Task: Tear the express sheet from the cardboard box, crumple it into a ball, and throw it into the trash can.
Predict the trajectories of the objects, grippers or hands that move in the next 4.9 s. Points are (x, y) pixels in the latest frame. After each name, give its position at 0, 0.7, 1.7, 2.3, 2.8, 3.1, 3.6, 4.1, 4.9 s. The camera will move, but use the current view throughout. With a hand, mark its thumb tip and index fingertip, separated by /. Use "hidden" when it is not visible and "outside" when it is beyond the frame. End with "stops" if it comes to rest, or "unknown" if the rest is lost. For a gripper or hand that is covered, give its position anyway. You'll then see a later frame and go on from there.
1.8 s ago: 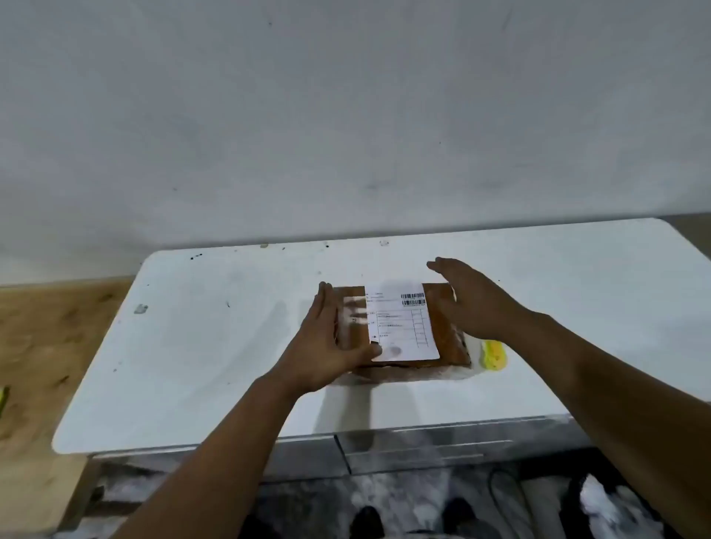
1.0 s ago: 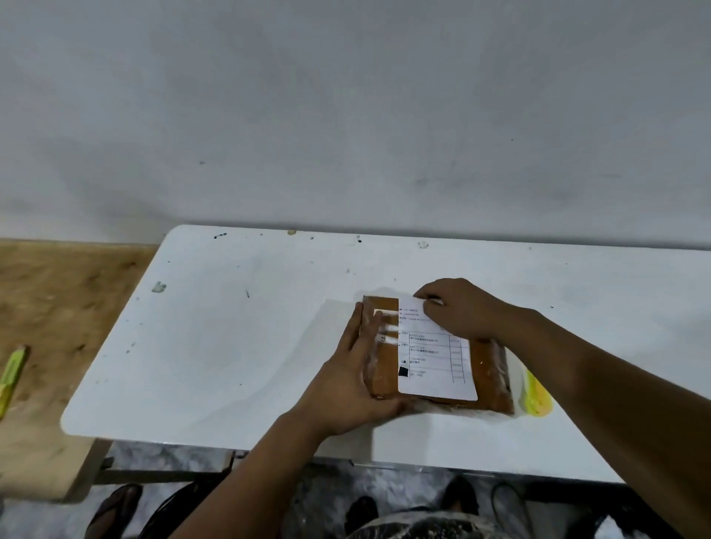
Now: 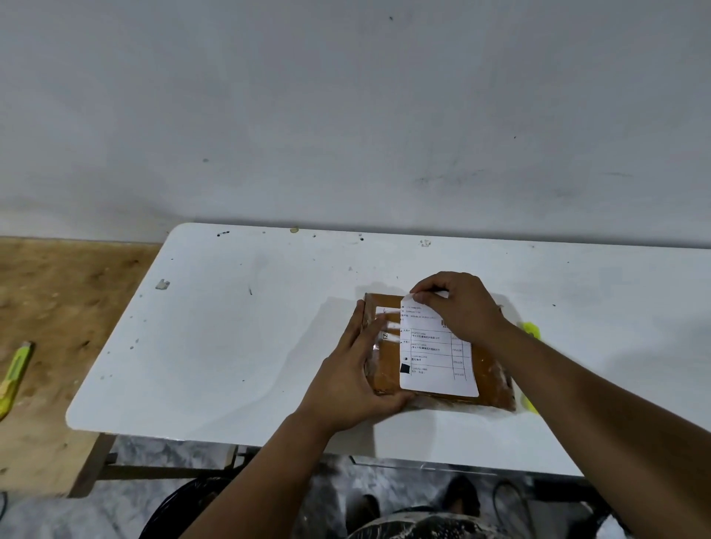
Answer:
white paper shipping label: (437, 346) (439, 349) (439, 352) (436, 347) (438, 349) (437, 350) (434, 357) (434, 362) (510, 302)
right hand: (416, 293)/(409, 294) (431, 291)/(424, 280) (460, 303)/(457, 310) (466, 306)/(460, 308) (466, 311)/(466, 318) (446, 308)/(436, 295) (430, 354)/(426, 319) (426, 330)/(429, 335) (541, 279)/(543, 290)

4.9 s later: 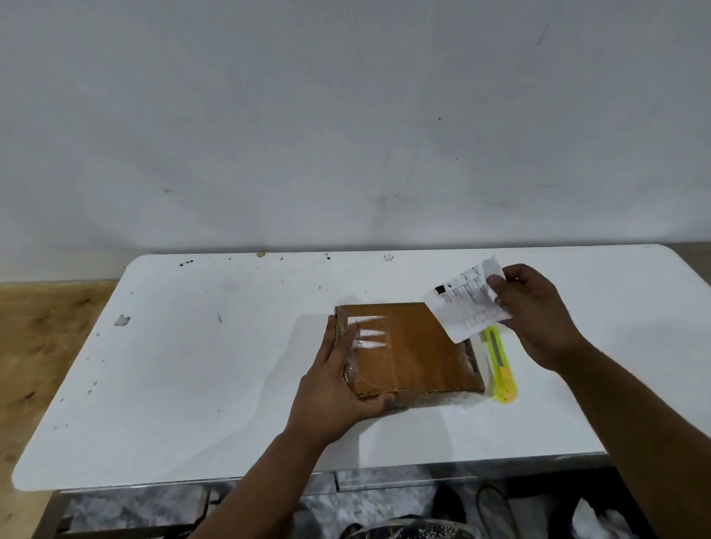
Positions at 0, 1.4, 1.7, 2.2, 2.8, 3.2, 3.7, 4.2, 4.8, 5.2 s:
brown taped cardboard box: (410, 353) (411, 334) (392, 326) (386, 325) (386, 325) (386, 325) hidden hidden hidden hidden
white paper shipping label: (468, 300) (556, 333) (627, 318) (618, 388) outside outside outside outside outside outside
left hand: (400, 398)/(356, 313) (411, 384)/(379, 337) (375, 386)/(368, 347) (493, 396)/(470, 356) outside outside outside outside outside outside
right hand: (492, 277)/(495, 287) (583, 321)/(560, 315) (661, 325)/(634, 306) (648, 391)/(626, 379) outside outside outside outside outside outside

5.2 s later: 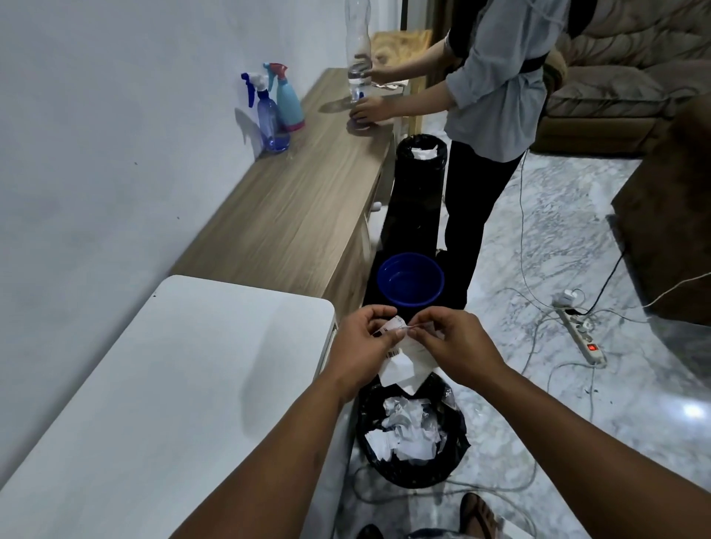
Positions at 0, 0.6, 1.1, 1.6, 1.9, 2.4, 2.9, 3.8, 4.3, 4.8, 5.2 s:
white paper shipping label: (407, 358) (404, 367) (436, 341) (404, 335) (401, 339) (393, 342) (385, 336) (401, 333) (398, 345) (393, 339) (394, 340)
left hand: (405, 328)/(399, 312) (397, 335)/(401, 334) (358, 324)/(359, 324) (398, 323)/(394, 311) (395, 323)/(393, 314) (389, 319)/(391, 315) (383, 314)/(383, 314) (395, 332)/(383, 307) (394, 338)/(370, 302) (395, 342)/(395, 327) (386, 333)/(384, 335)
right hand: (408, 329)/(408, 328) (403, 337)/(401, 336) (448, 307)/(447, 307) (413, 316)/(415, 301) (405, 324)/(411, 307) (397, 326)/(397, 323) (399, 342)/(394, 341) (400, 331)/(435, 283) (391, 347)/(402, 325) (396, 344)/(394, 340) (398, 335)/(399, 328)

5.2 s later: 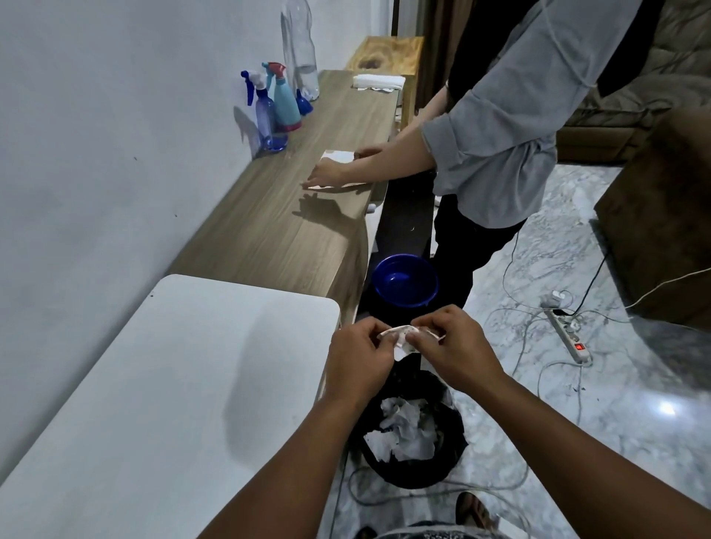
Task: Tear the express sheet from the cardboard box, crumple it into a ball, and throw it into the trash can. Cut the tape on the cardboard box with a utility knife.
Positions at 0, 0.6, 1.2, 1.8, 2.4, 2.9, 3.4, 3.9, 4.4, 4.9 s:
white paper shipping label: (404, 338) (414, 343) (409, 389) hidden hidden hidden hidden hidden hidden hidden
left hand: (397, 331)/(394, 332) (410, 348)/(414, 342) (409, 391)/(410, 384) (398, 397)/(400, 387) (332, 416)/(328, 397) outside outside outside outside outside
right hand: (409, 332)/(410, 325) (412, 334)/(406, 334) (412, 385)/(415, 387) (429, 395)/(425, 391) (355, 391)/(345, 390) outside outside outside outside outside

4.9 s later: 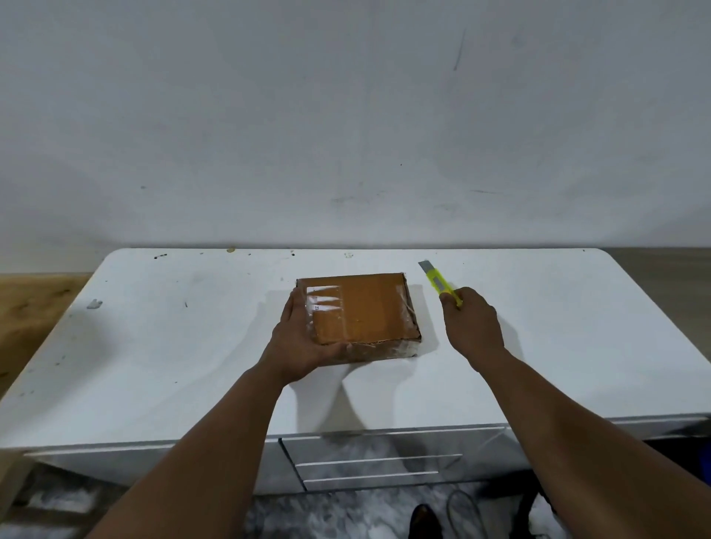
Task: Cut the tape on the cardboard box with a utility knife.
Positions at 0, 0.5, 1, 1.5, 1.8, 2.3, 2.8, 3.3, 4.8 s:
yellow-green utility knife: (442, 286) (432, 296) (425, 296) (422, 294) (418, 308) (427, 319) (431, 324) (432, 335) (444, 371)
right hand: (447, 292)/(449, 308) (440, 304)/(438, 316) (433, 303)/(437, 315) (430, 304)/(435, 313) (434, 320)/(435, 321) (457, 332)/(452, 330) (467, 337)/(461, 334) (463, 344)/(459, 344) (452, 391)/(451, 375)

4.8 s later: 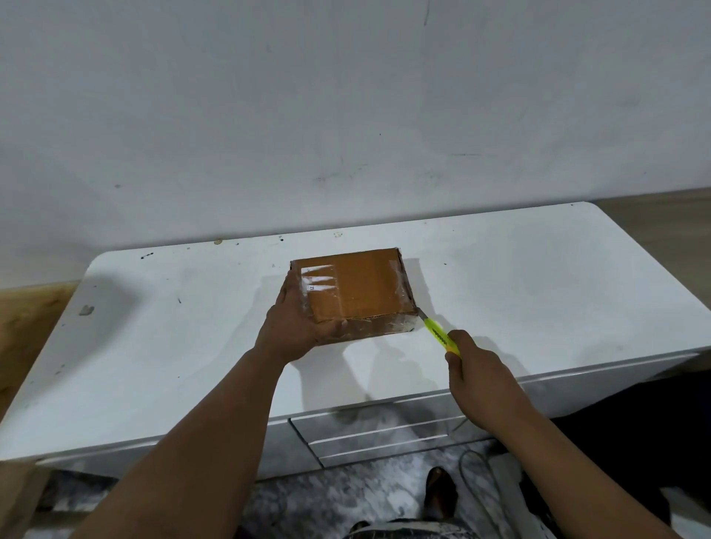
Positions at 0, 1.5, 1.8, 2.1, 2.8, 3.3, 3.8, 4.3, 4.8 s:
brown taped cardboard box: (352, 295) (351, 292) (346, 289) (326, 282) (322, 279) (323, 280) (322, 279) (321, 280) (330, 284)
yellow-green utility knife: (441, 336) (462, 301) (411, 297) (374, 306) (418, 303) (408, 307) (393, 317) (402, 320) (389, 285)
left hand: (352, 321)/(307, 262) (335, 319)/(303, 267) (322, 312)/(300, 262) (342, 298)/(279, 267) (316, 321)/(274, 257) (318, 323)/(274, 258) (318, 322)/(275, 258) (316, 323)/(282, 262) (322, 293)/(294, 267)
right hand: (450, 353)/(448, 339) (468, 316)/(466, 312) (418, 307)/(410, 296) (381, 318)/(375, 315) (427, 313)/(424, 314) (418, 318)/(414, 313) (408, 335)/(403, 324) (415, 334)/(420, 335) (377, 310)/(393, 309)

